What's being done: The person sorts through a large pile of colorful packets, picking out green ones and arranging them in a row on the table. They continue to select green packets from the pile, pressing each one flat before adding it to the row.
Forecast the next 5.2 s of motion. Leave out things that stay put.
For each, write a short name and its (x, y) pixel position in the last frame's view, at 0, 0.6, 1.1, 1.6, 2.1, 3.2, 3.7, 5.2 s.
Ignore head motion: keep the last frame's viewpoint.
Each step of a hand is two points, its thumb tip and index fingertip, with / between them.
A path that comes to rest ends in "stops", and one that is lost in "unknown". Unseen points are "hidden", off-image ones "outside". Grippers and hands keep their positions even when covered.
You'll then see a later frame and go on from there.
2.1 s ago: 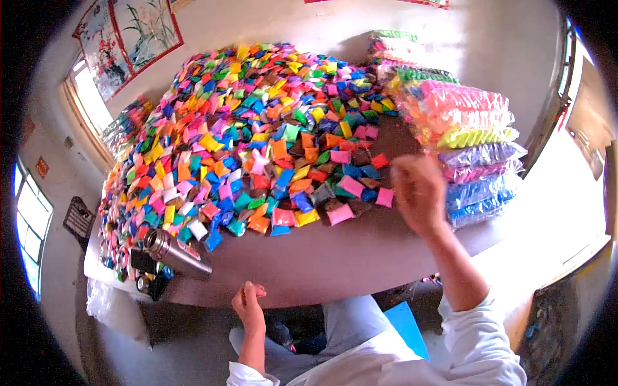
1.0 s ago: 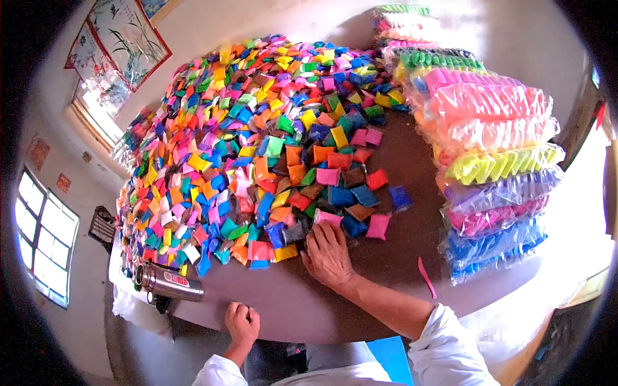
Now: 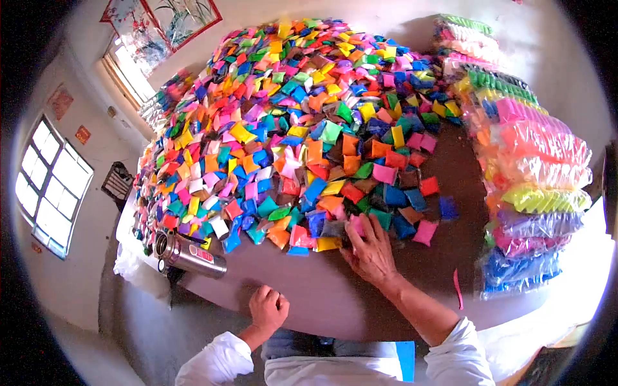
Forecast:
teal green packet: (380, 218) (380, 218) (380, 218) (379, 211) (299, 272) (295, 283) stops
bright pink packet: (355, 226) hidden hidden (333, 230) stops
left hand: (282, 298)/(277, 301) (281, 281)/(277, 291) (281, 282)/(277, 292) (282, 281)/(277, 290) (285, 290)/(280, 295) (286, 295)/(284, 294) (286, 296)/(284, 294) (277, 288)/(283, 293)
right hand: (345, 251)/(350, 225) (312, 257)/(321, 227) (312, 240)/(315, 218) (380, 225)/(388, 209) (300, 277)/(300, 270) (284, 286)/(284, 283) (287, 285)/(286, 282) (288, 289)/(290, 281)

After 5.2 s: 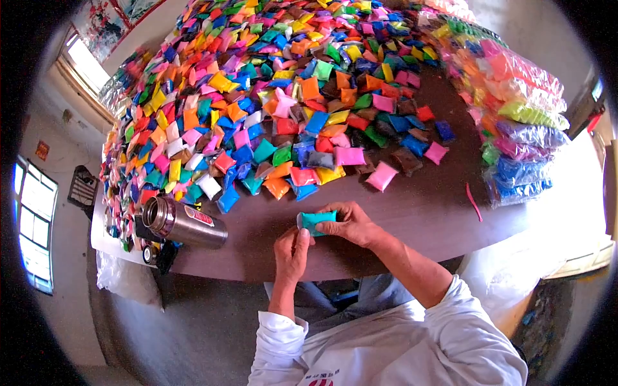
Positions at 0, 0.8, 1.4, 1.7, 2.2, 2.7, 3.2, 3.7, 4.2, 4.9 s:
teal green packet: (316, 222) (316, 222) (314, 225) (316, 223) (317, 225) (319, 224) (319, 224) (316, 224) (315, 206) (247, 220)
left hand: (304, 230)/(308, 238) (314, 239)/(309, 244) (308, 233)/(311, 239) (307, 233)/(310, 241) (316, 240)/(312, 241) (318, 239)/(312, 241) (314, 238)/(313, 244) (309, 234)/(313, 243) (321, 241)/(316, 242) (325, 248)/(316, 231)
right hand: (318, 228)/(316, 220) (313, 226)/(312, 225) (319, 213)/(312, 216) (317, 229)/(313, 221) (317, 228)/(313, 218) (316, 222)/(311, 220) (313, 224)/(314, 228) (314, 217)/(313, 225) (317, 197)/(314, 193) (249, 208)/(250, 197)

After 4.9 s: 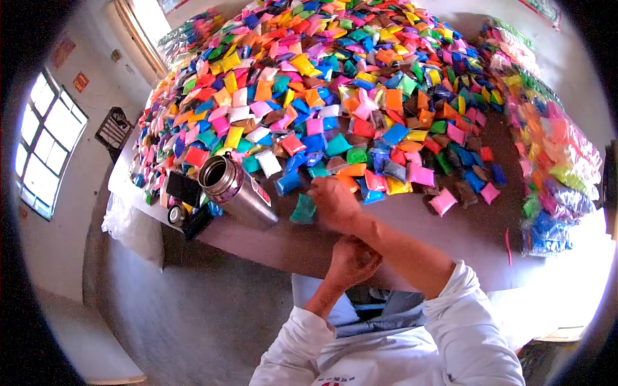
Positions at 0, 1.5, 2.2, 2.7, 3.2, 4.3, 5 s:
teal green packet: (318, 172) (375, 227) (378, 231) stops
left hand: (381, 256)/(376, 238) (378, 240)/(369, 241) (374, 240)/(368, 241) (369, 237)/(368, 243) (370, 238)/(367, 246) (361, 235)/(368, 247) (369, 239)/(368, 253)
right hand: (310, 198)/(314, 187) (382, 227)/(378, 232) (384, 227)/(380, 232) (381, 230)/(380, 237) (384, 230)/(380, 239) (383, 229)/(379, 228) (382, 228)/(376, 231)

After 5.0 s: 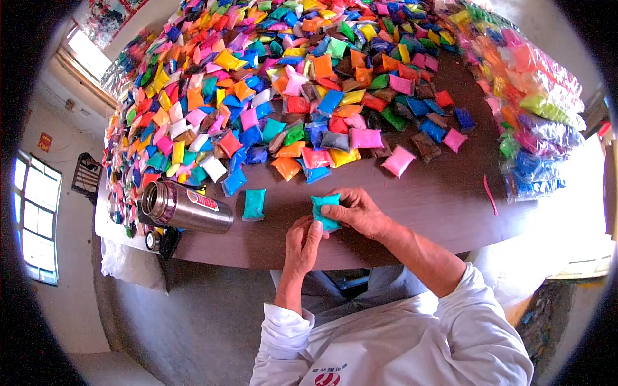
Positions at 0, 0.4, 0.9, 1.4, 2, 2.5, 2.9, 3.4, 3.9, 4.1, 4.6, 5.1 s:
teal green packet: (326, 211) (325, 211) (326, 212) (326, 213) (327, 212) (287, 197) (274, 203) stops
teal green packet: hidden hidden hidden hidden hidden hidden hidden hidden (315, 119) (315, 119) (313, 126) (328, 213)
left hand: (316, 221)/(323, 235) (314, 220)/(320, 237) (314, 219)/(319, 235) (314, 220)/(318, 236) (316, 220)/(319, 237) (335, 230)/(328, 231) (333, 234)/(328, 222) (337, 238)/(331, 227) (337, 233)/(330, 232) (338, 233)/(331, 232) (333, 229)/(327, 235) (338, 230)/(328, 229)
right hand: (323, 208)/(321, 212) (322, 215)/(324, 219) (323, 209)/(323, 215) (322, 206)/(323, 212) (321, 216)/(322, 216) (285, 197)/(286, 189) (275, 204)/(279, 185) (281, 201)/(281, 188) (326, 134)/(319, 127) (324, 130)/(325, 123) (315, 132)/(319, 110) (328, 217)/(321, 208)

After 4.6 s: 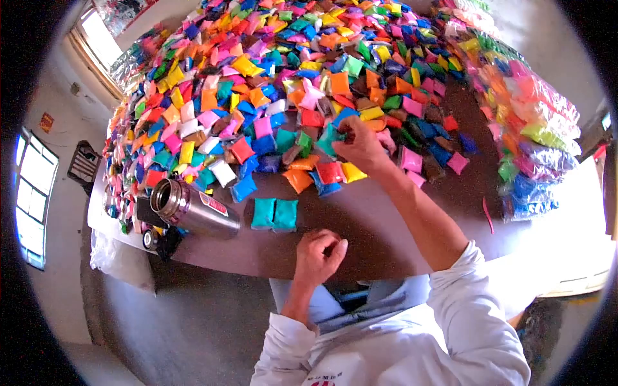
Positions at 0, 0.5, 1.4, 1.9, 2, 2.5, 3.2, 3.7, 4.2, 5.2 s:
teal green packet: (329, 141) (340, 225) (343, 223) (341, 223) (342, 223) (341, 222) (332, 219) (336, 218) (338, 219) (321, 212)
left hand: (344, 242)/(338, 246) (349, 243)/(338, 242) (338, 237)/(334, 248) (333, 235)/(332, 245) (334, 236)/(333, 247) (334, 235)/(333, 247) (324, 232)/(329, 244) (330, 233)/(332, 248) (335, 235)/(334, 249) (345, 244)/(338, 248)
right hand: (332, 146)/(337, 126) (343, 229)/(335, 220) (342, 224)/(338, 225) (341, 224)/(339, 231) (340, 223)/(339, 230) (343, 219)/(343, 228) (343, 219)/(338, 227) (338, 224)/(335, 229) (337, 221)/(337, 229) (323, 212)/(324, 197)

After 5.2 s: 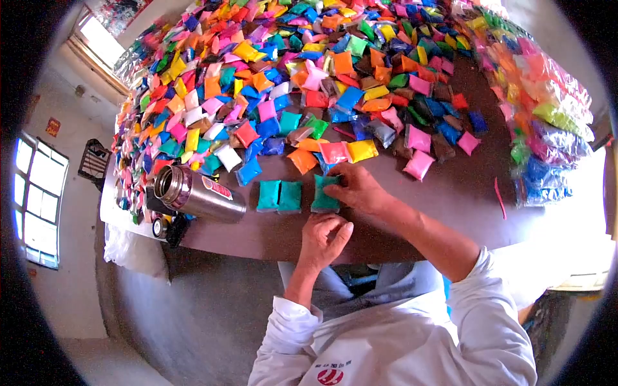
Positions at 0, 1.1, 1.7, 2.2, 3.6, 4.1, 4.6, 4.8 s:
teal green packet: (325, 193) hidden (301, 201) (304, 196) stops
teal green packet: (290, 123) (290, 123) (290, 123) (290, 123) (350, 207) stops
left hand: (350, 226)/(343, 230) (350, 230)/(345, 220) (353, 232)/(349, 227) (353, 229)/(344, 233) (345, 223)/(339, 231) (338, 219)/(340, 226) stops
right hand: (327, 193)/(328, 178) (280, 211)/(273, 192) (307, 212)/(295, 189) (292, 112)/(300, 105) (347, 209)/(348, 211) (345, 215)/(344, 212) (349, 201)/(347, 210) (348, 203)/(345, 211)

